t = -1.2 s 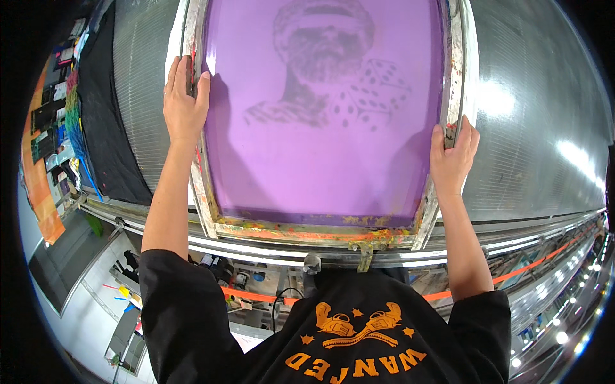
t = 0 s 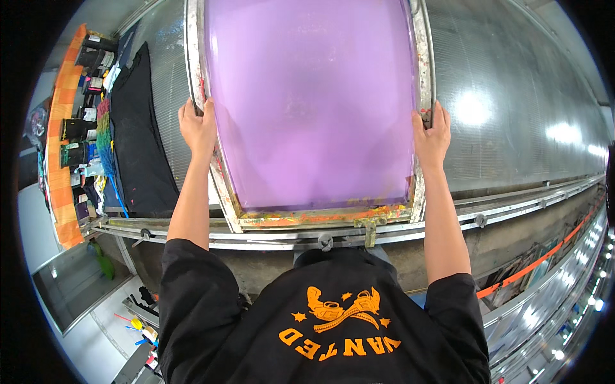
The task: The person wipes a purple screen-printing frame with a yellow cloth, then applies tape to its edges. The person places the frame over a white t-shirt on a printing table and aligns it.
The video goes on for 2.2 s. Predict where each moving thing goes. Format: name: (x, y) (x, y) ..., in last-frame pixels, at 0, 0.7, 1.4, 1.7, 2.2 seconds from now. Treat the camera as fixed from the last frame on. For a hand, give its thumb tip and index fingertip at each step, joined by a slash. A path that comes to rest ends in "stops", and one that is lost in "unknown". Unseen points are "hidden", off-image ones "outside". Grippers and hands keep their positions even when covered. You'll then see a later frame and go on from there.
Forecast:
purple screen-printing frame: (312, 96) (315, 88) outside hidden hidden
left hand: (207, 98)/(193, 99) (194, 99)/(173, 98) unknown
right hand: (415, 113)/(436, 101) (434, 127)/(461, 116) unknown

